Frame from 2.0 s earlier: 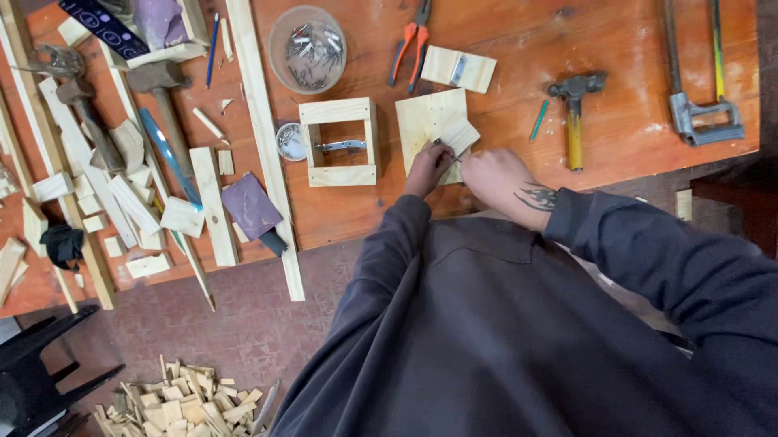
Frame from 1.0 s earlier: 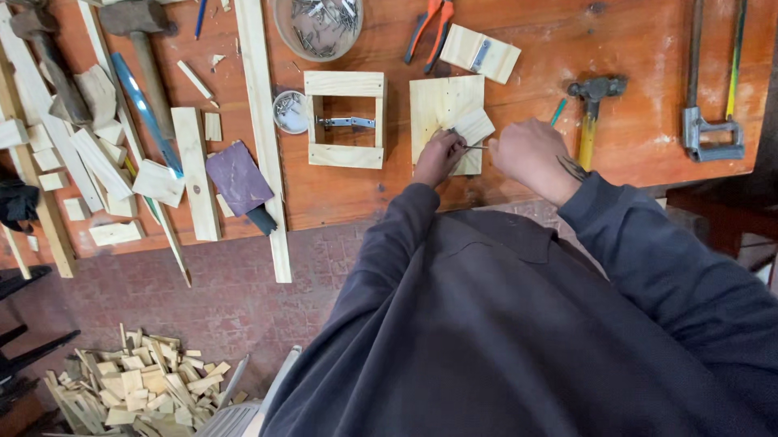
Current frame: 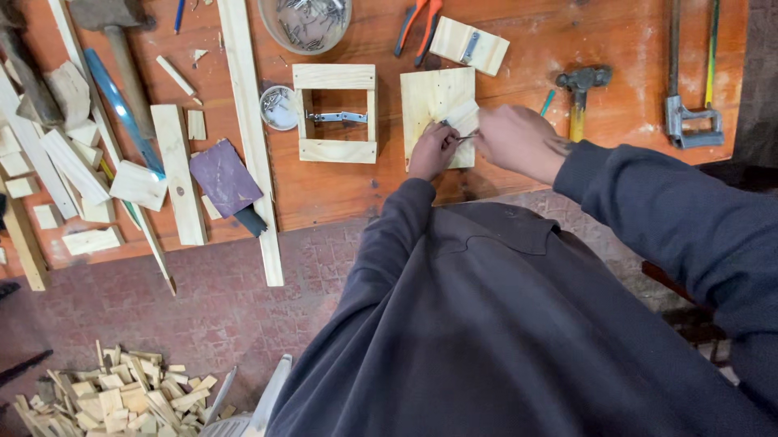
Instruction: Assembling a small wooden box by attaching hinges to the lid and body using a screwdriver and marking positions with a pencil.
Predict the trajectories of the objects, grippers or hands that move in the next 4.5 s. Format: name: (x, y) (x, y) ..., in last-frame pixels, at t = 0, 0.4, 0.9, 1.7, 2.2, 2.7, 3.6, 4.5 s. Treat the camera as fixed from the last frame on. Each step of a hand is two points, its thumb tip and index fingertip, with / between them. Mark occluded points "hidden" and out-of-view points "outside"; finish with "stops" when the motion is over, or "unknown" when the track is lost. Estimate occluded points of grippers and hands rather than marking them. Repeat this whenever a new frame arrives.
right hand: (476, 137)/(490, 136) (486, 138)/(492, 140) (475, 151)/(474, 153) (497, 150)/(515, 156) (459, 139)/(466, 144) (462, 133)/(468, 117) (468, 153)/(465, 152) (483, 136)/(481, 136)

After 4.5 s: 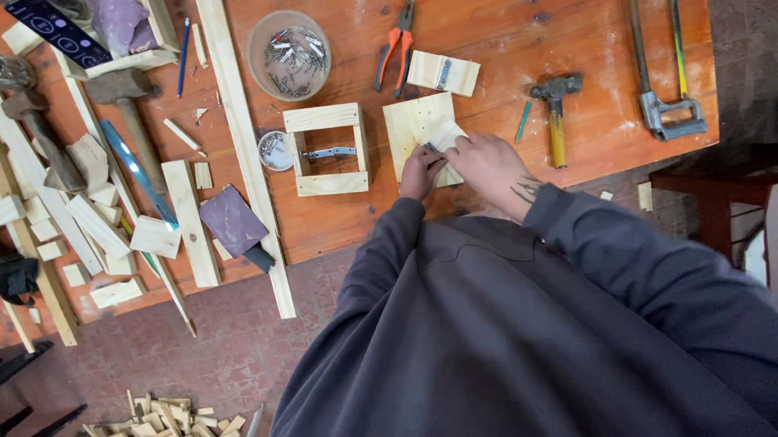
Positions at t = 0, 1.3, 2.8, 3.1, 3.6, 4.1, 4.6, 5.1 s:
green-handled screwdriver: hidden hidden (528, 46) (532, 102) (474, 137) (460, 134) (503, 174) (498, 172)
small wooden slat with hinge: (445, 138) (441, 139) (437, 155) (432, 154) (422, 165) (426, 163) (436, 152) (436, 152)
L-shaped metal hex key: hidden hidden (431, 179) (416, 160) (389, 125) (360, 87) (325, 37) (320, 33)
left hand: (444, 162)/(444, 157) (443, 162)/(444, 157) (442, 177)/(407, 137) (431, 183)/(410, 147) (430, 188)/(415, 150) (358, 104)/(355, 107) (316, 53)/(304, 40) (380, 80)/(380, 83)
right hand: (462, 158)/(459, 158) (464, 166)/(458, 158) (513, 43)/(525, 35) (521, 103)/(531, 89) (429, 154)/(429, 153) (437, 134)/(440, 122) (486, 162)/(488, 164) (465, 158)/(477, 152)

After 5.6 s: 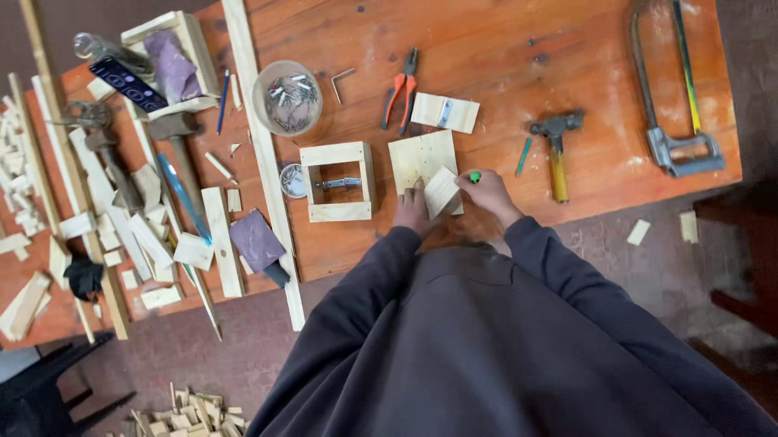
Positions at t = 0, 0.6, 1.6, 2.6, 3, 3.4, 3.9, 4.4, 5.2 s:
green-handled screwdriver: (474, 177) (538, 81) (489, 88) (488, 122) (488, 180) (467, 174) (452, 177) (446, 172) (428, 176)
small wooden slat with hinge: (440, 192) (492, 80) (462, 40) stops
small wooden slat with hinge: (445, 113) (445, 113) (445, 113) (442, 112) (442, 185) (434, 190) (440, 190) stops
flat rectangular wooden board: (424, 172) (426, 177) (438, 174) (430, 202) (429, 176) stops
open wooden box frame: (337, 182) (337, 182) (337, 182) (332, 170) (330, 153) stops
left hand: (438, 220)/(419, 179) (429, 210)/(396, 187) (471, 189)/(416, 168) (409, 243)/(435, 205) (426, 223)/(410, 203) (427, 207)/(423, 181) (432, 184)/(433, 175) (434, 182)/(434, 177) (440, 180)/(435, 179)
right hand: (455, 181)/(458, 180) (515, 73)/(519, 79) (477, 100)/(484, 87) (451, 138)/(468, 111) (462, 197)/(453, 169) (464, 184)/(460, 166) (440, 178)/(446, 172) (435, 174)/(442, 168) (438, 180)/(444, 188)

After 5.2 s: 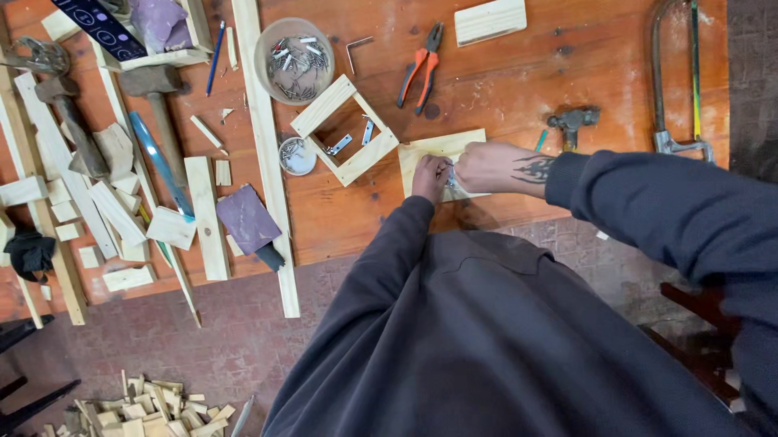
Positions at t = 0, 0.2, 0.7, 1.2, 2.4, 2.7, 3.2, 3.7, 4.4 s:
left hand: (450, 169)/(444, 167) (446, 171)/(443, 168) (447, 172)/(447, 163) (449, 171)/(448, 164) (439, 270)/(454, 259) (448, 181)/(445, 164) (446, 174)/(447, 165) stops
right hand: (464, 169)/(470, 178) (464, 168)/(464, 171) (470, 167)/(488, 178) (464, 162)/(486, 179) (452, 164)/(466, 165) (451, 156)/(467, 160) (463, 175)/(478, 189) (465, 165)/(479, 176) (457, 174)/(458, 179)

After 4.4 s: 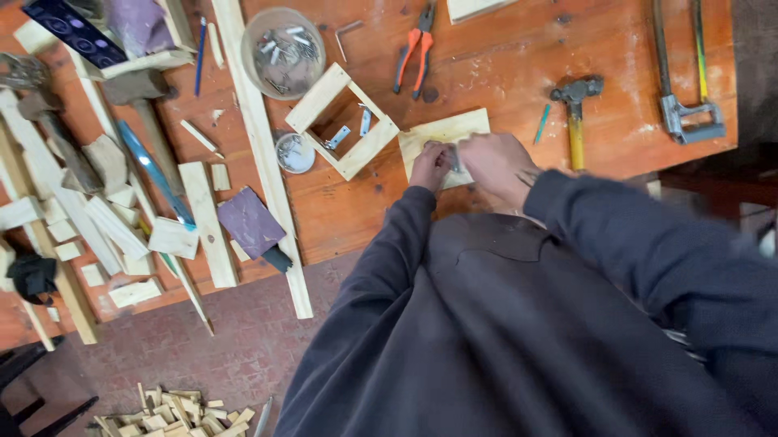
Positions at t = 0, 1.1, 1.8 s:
right hand: (469, 158)/(471, 163) (453, 161)/(450, 160) (472, 165)/(466, 162)

